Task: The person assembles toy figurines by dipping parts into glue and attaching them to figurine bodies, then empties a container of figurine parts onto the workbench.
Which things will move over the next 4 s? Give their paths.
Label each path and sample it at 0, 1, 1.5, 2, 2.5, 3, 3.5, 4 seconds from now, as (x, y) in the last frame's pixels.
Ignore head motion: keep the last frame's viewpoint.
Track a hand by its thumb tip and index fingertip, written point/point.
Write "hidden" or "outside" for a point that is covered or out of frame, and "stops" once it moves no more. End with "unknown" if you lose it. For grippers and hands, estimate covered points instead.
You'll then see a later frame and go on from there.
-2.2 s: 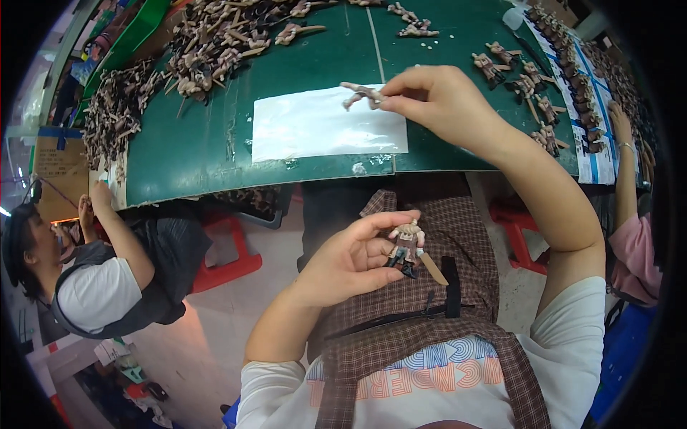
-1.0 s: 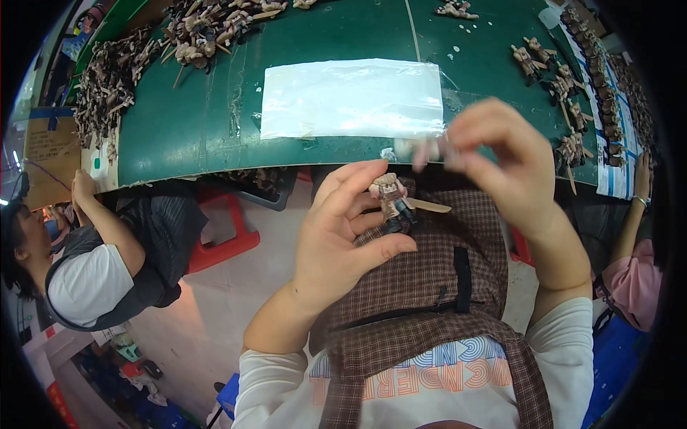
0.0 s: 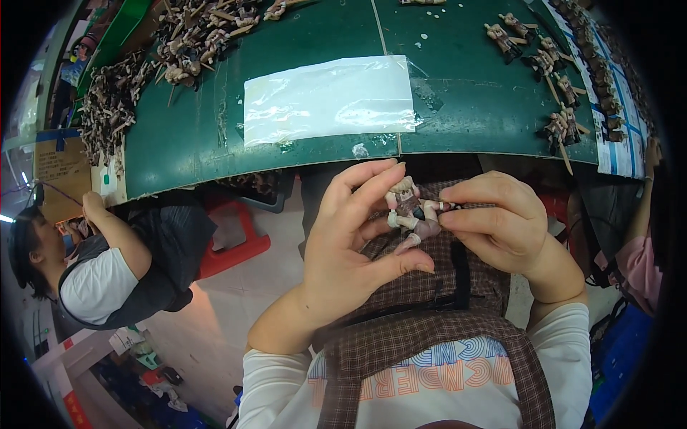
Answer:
figurine body with sword: (405, 201) (382, 192) (367, 235) hidden hidden hidden hidden hidden
small figurine limb part: (422, 226) (379, 194) (365, 239) hidden hidden hidden hidden hidden
figurine body with sword: (501, 40) (501, 40) (501, 40) (501, 40) (501, 40) (492, 75) (478, 117) (385, 231)
small figurine limb part: outside outside outside outside outside outside (438, 8) (464, 45)
left hand: (428, 273)/(402, 167) (359, 186)/(376, 158) (339, 228)/(357, 198) (235, 158)/(227, 148) (282, 172)/(275, 168) (516, 86)/(507, 39) (475, 147)/(477, 81) (400, 265)/(374, 194)
right hand: (450, 227)/(447, 216) (403, 216)/(393, 179) (393, 251)/(377, 229) (387, 260)/(375, 250) outside outside (442, 10)/outside (459, 51)/(462, 38)

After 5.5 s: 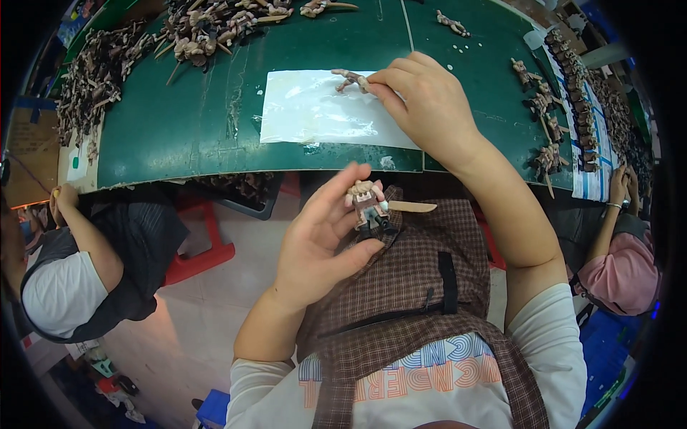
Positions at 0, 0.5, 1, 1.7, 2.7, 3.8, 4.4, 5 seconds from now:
figurine body with sword: (368, 207) (395, 212) (424, 217) (434, 222) (371, 251) hidden hidden hidden
small figurine limb part: (352, 80) (431, 195) (446, 242) (442, 242) (371, 259) hidden hidden hidden
figurine body with sword: (545, 162) (545, 162) (545, 162) (545, 162) (545, 162) (504, 141) (504, 160) (373, 246)
small figurine limb part: (452, 24) (452, 24) (452, 24) (452, 24) (452, 24) (452, 24) (466, 36) (343, 78)
left hand: (379, 250)/(360, 169) (403, 252)/(386, 168) (425, 260)/(420, 174) (419, 254)/(416, 180) (354, 251)/(361, 220) (478, 167)/(490, 112) (490, 184)/(502, 140) (368, 282)/(374, 216)
right hand: (375, 89)/(378, 85) (447, 200)/(454, 183) (455, 243)/(462, 232) (453, 241)/(460, 228) (398, 263)/(386, 240) (491, 51)/(490, 33) (471, 52)/(473, 46) (366, 88)/(376, 83)

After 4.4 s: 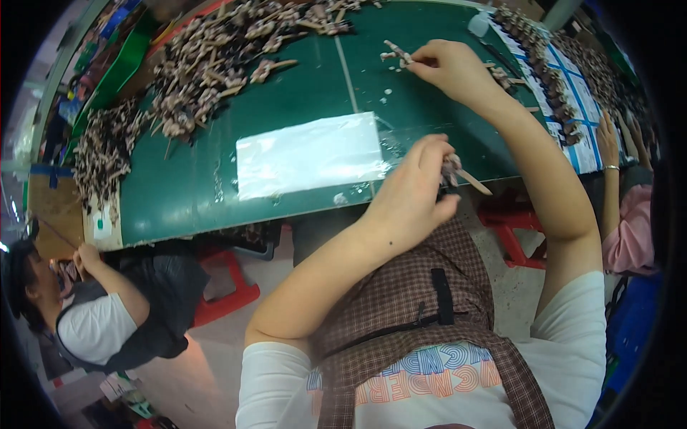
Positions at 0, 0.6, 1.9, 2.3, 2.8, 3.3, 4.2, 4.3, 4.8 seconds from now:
figurine body with sword: (449, 169) (332, 273) (377, 230) (381, 233) (367, 234) (372, 264) hidden hidden hidden
small figurine limb part: (398, 55) (295, 133) (395, 250) (397, 254) (377, 245) (377, 266) hidden hidden hidden
figurine body with sword: hidden (524, 144) (524, 144) (524, 144) (524, 144) (524, 144) (524, 144) (524, 148) (422, 139)
left hand: (450, 194)/(449, 148) (345, 305)/(341, 247) (407, 288)/(374, 201) (393, 285)/(376, 208) (357, 241)/(361, 204) (361, 264)/(370, 240) (202, 219)/(202, 213) (242, 247)/(239, 248) (431, 172)/(426, 116)
right hand: (411, 67)/(414, 59) (315, 136)/(325, 129) (417, 252)/(416, 240) (422, 256)/(419, 245) (402, 255)/(392, 232) (398, 273)/(386, 253) (517, 161)/(534, 142) (520, 170)/(537, 152) (406, 31)/(408, 20)

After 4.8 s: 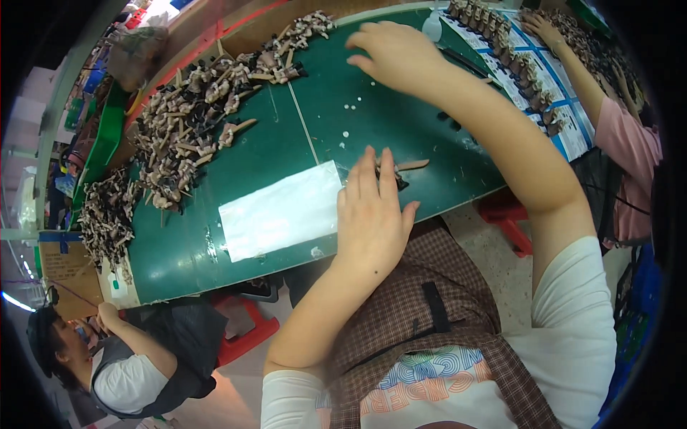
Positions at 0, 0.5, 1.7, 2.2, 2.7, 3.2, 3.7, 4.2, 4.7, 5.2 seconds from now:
figurine body with sword: (391, 174) (402, 185) (372, 285) (376, 275) (384, 271) (348, 287) (342, 284) (342, 269) (365, 275) (357, 285)
small figurine limb part: hidden hidden (410, 145) (413, 177) (387, 200) (285, 188) (275, 190) (358, 277) (382, 290) (368, 298)
small figurine limb part: hidden (329, 52) (368, 61) stops
left hand: (406, 203)/(389, 152) (407, 204)/(390, 163) (381, 307)/(364, 262) (393, 300)/(373, 247) (398, 298)/(378, 241) (362, 314)/(342, 260) (355, 312)/(335, 257) (363, 301)/(332, 243) (388, 309)/(353, 246) (348, 303)/(350, 253)
right hand: (359, 59)/(359, 45) (352, 47)/(336, 41) (424, 161)/(425, 138) (436, 195)/(433, 179) (408, 221)/(403, 205) (308, 188)/(310, 179) (296, 189)/(298, 183) (379, 274)/(372, 266) (401, 289)/(399, 281) (395, 295)/(391, 287)

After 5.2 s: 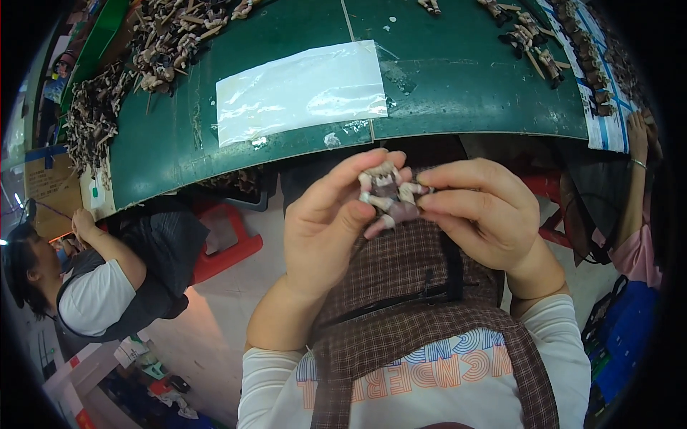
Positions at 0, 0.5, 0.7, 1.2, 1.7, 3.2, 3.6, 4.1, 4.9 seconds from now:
figurine body with sword: (383, 189) (379, 188) (389, 200) (231, 191) hidden hidden hidden hidden hidden
small figurine limb part: (396, 210) (377, 191) (386, 201) (231, 189) hidden hidden hidden hidden hidden
figurine body with sword: (551, 65) (551, 65) (551, 65) (551, 65) (551, 65) (482, 121) (402, 209) (355, 220) (337, 205)
small figurine limb part: (429, 4) (429, 4) (429, 4) (429, 4) (429, 4) outside (431, 21) (418, 23) (297, 69)
left hand: (371, 209)/(378, 147) (351, 183)/(370, 148) (363, 194)/(382, 166) (222, 185)/(220, 179) (265, 155)/(255, 140) (480, 140)/(482, 87) (406, 241)/(400, 173) (364, 248)/(343, 188) (343, 244)/(321, 172)
right hand: (427, 215)/(430, 199) (402, 209)/(394, 179) (410, 219)/(399, 196) (406, 233)/(391, 206) (485, 86)/(484, 68) outside outside (436, 23)/(424, 16) (311, 73)/(315, 64)

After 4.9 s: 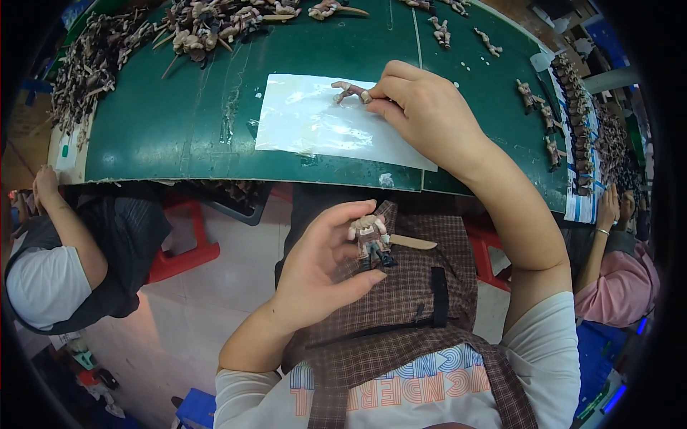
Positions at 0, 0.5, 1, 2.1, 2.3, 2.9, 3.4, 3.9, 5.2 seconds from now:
figurine body with sword: (371, 240) (372, 220) (421, 237) (422, 233) (410, 247) hidden hidden hidden hidden
small figurine limb part: (352, 92) (395, 92) (426, 257) (400, 241) (393, 240) hidden hidden hidden hidden
figurine body with sword: hidden hidden hidden hidden hidden hidden (560, 157) (518, 143) (435, 266)
small figurine limb part: (440, 32) (440, 32) (440, 32) (440, 32) (440, 32) (440, 32) (440, 32) (440, 32) (427, 106)
left hand: (378, 279)/(369, 206) (387, 256)/(360, 177) (421, 276)/(416, 194) (398, 241)/(403, 195) (388, 237)/(399, 209) (250, 177)/(241, 166) (258, 176)/(246, 161) (477, 198)/(497, 145) (415, 292)/(428, 230)
right hand: (378, 105)/(381, 97) (415, 126)/(420, 115) (454, 262)/(458, 252) (435, 263)/(436, 237) (420, 267)/(427, 242) (384, 287)/(377, 265) (545, 169)/(565, 152) (480, 78)/(478, 47) (444, 126)/(443, 115)

